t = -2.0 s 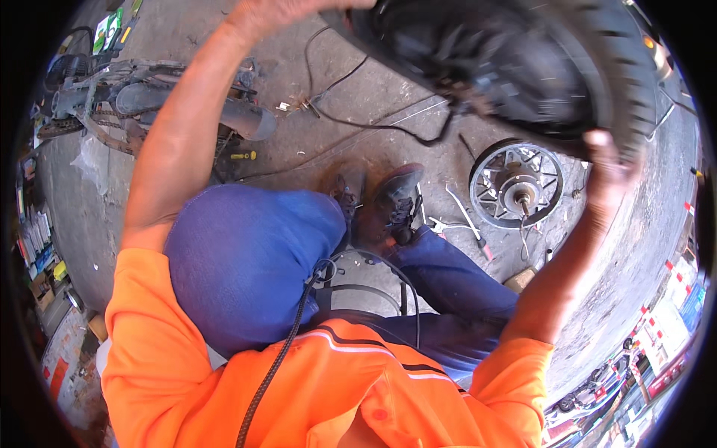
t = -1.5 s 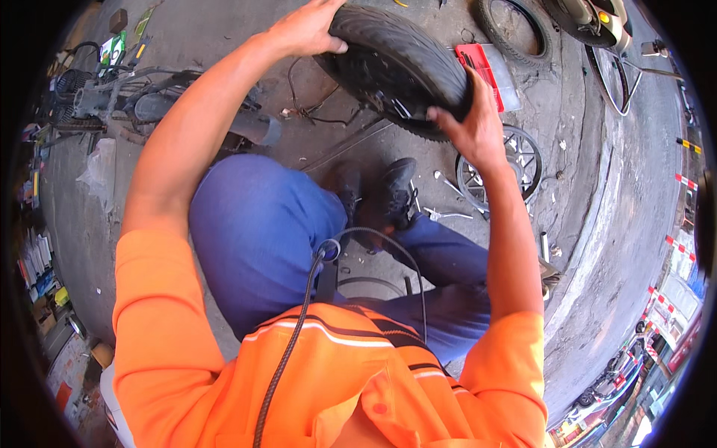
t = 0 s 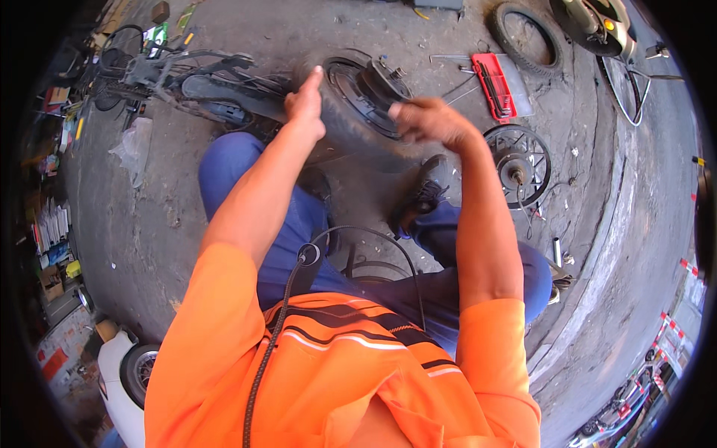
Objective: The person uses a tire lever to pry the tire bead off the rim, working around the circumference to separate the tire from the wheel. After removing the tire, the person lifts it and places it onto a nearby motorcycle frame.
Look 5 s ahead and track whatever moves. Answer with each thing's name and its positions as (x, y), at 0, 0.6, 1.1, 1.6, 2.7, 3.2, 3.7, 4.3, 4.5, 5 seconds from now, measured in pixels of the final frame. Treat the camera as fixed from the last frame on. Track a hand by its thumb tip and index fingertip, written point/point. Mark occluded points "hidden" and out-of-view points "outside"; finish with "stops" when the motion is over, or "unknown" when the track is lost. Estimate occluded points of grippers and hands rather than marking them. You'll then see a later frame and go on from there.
black hub-motor wheel with tire: (358, 109) (374, 101) (412, 27) (389, 110) (384, 138) (382, 128) (402, 154) (413, 112) (419, 112) (410, 131)
left hand: (321, 63)/(316, 85) (359, 74)/(332, 70) (411, 66)/(357, 14) (404, 90)/(378, 87) (375, 73)/(371, 98) (389, 165)/(380, 158) (431, 76)/(427, 88) (418, 143)/(414, 140) (426, 171)/(403, 134) (452, 107)/(411, 106)
right hand: (393, 111)/(396, 118) (417, 85)/(423, 100) (452, 55)/(443, 62) (425, 105)/(419, 98) (379, 56)/(386, 77) (422, 146)/(412, 150) (432, 49)/(412, 68) (434, 96)/(456, 89) (432, 107)/(465, 95) (416, 47)/(435, 43)

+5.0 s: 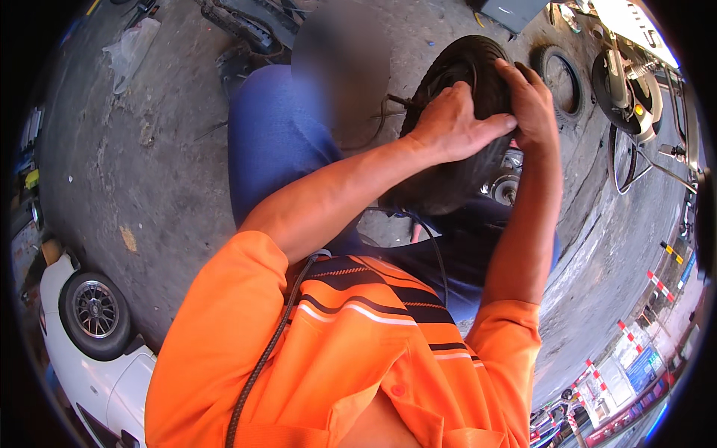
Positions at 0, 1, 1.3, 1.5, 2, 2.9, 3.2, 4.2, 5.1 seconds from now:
black hub-motor wheel with tire: (454, 125) (401, 98) (419, 97) (438, 125) (426, 113) (440, 106) (445, 109) (407, 107) (416, 107)
black motor cable: (379, 121) (379, 121) (379, 121) (369, 100) (349, 58) (355, 91) (316, 52) (222, 60) (314, 119)
left hand: (509, 126)/(462, 104) (412, 113)/(399, 99) (450, 93)/(423, 86) (491, 67)/(472, 81) (347, 55)/(333, 65) (351, 112)/(343, 100) (280, 73)/(273, 69) (176, 79)/(171, 80) (247, 220)/(247, 224)
right hand: (497, 59)/(503, 60) (369, 152)/(413, 118) (410, 117)/(436, 112) (465, 100)/(467, 98) (441, 72)/(486, 60) (473, 76)/(503, 65) (476, 79)/(503, 75) (397, 85)/(440, 46) (401, 40)/(422, 29)

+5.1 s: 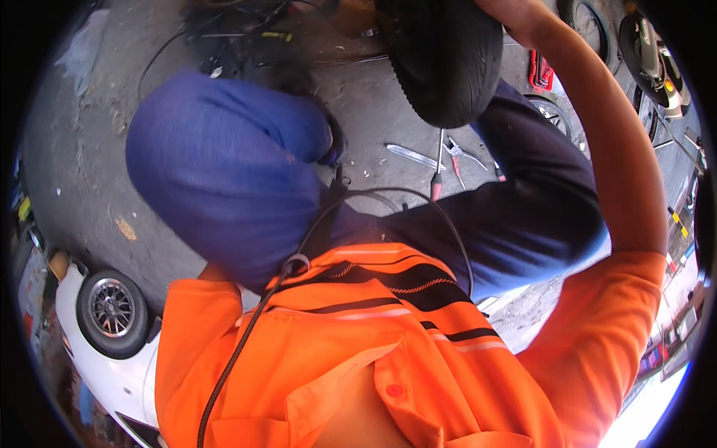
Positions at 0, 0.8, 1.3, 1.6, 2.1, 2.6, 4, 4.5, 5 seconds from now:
black hub-motor wheel with tire: (443, 50) outside outside outside (429, 6) (403, 13) (361, 0) outside outside
low metal-frame stool: (364, 202) (393, 127) (403, 126) (409, 128) stops
left hand: (243, 186)/(243, 189) (278, 202)/(283, 207) (298, 189)/(304, 190) (167, 251)/(170, 239) outside outside outside outside (338, 32)/(342, 38)

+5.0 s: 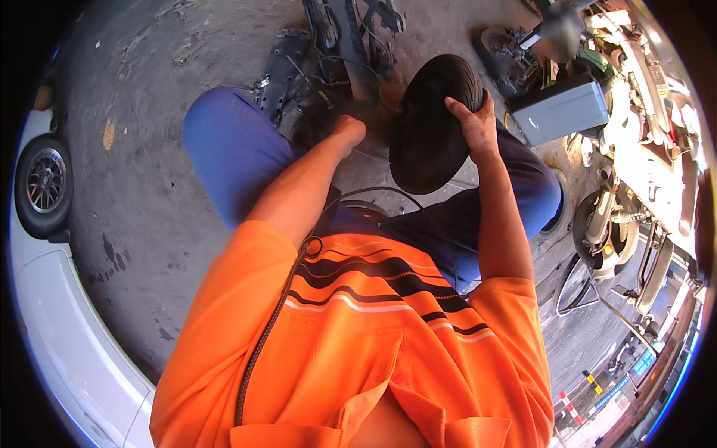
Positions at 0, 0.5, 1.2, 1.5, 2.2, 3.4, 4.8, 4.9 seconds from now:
black hub-motor wheel with tire: (435, 123) (433, 116) (440, 126) (436, 124) (437, 128) (436, 125) (418, 134) (417, 135)
left hand: (362, 123)/(361, 129) (371, 106)/(374, 108) (385, 108)/(387, 113) (388, 112)/(385, 116) (390, 131)/(389, 130) (379, 116)/(380, 113) (388, 121)/(402, 135) (386, 116)/(405, 127)
right hand: (449, 98)/(481, 87) (434, 97)/(477, 88) (453, 120)/(489, 105) (446, 128)/(485, 108) (443, 132)/(483, 109) (439, 128)/(480, 107) (416, 136)/(430, 133) (417, 136)/(430, 134)

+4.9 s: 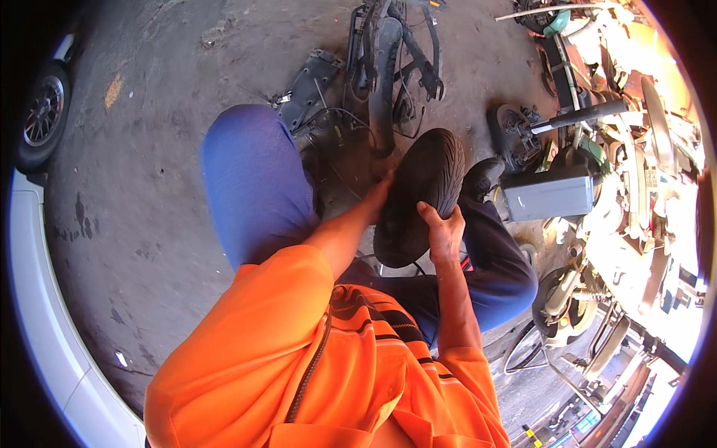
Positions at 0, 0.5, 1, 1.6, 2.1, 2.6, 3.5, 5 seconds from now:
black hub-motor wheel with tire: (418, 197) (448, 195) (486, 153) (446, 130) (428, 113) (420, 117) (390, 108) (392, 105)
left hand: (392, 170)/(405, 182) (409, 160)/(433, 167) (415, 121)/(434, 115) (391, 122)/(397, 107) (380, 112)/(380, 99) (367, 117)/(379, 111) (343, 107)/(369, 107) (343, 105)/(358, 102)
right hand: (422, 203)/(432, 201) (458, 206)/(466, 196) (532, 179)/(527, 153) (471, 130)/(471, 123) (457, 109)/(454, 104) (429, 122)/(438, 117) (397, 128)/(413, 116) (443, 72)/(421, 79)

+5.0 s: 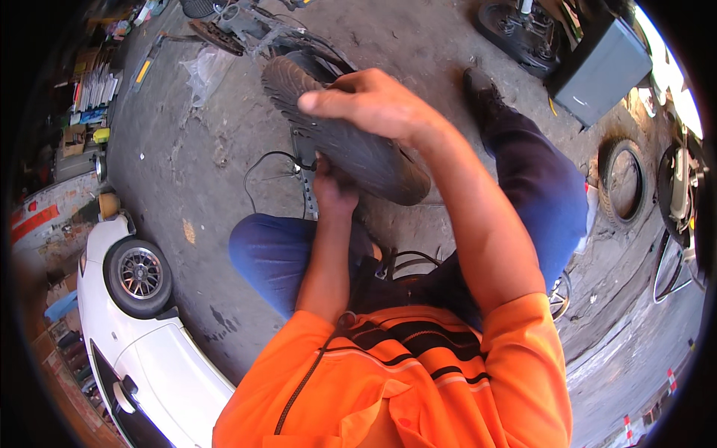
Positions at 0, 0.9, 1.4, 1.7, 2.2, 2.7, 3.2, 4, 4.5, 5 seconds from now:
black hub-motor wheel with tire: (345, 132) (339, 155) (348, 143) (343, 145) (336, 149) (340, 143) (342, 134) (343, 136) (339, 138) (344, 151)
left hand: (324, 154)/(336, 138) (318, 184)/(332, 170) (326, 176)/(337, 156) (322, 181)/(337, 165) (319, 178)/(335, 164) (318, 179)/(331, 169) (281, 87)/(307, 89) (276, 96)/(294, 92) (282, 105)/(300, 100) (293, 134)/(314, 119)
right hand: (305, 103)/(328, 102) (392, 74)/(384, 93) (403, 107)/(393, 116) (391, 102)/(401, 129) (383, 101)/(395, 128) (390, 99)/(382, 113) (386, 96)/(380, 110) (389, 98)/(387, 117) (391, 107)/(389, 123) (417, 108)/(393, 126)

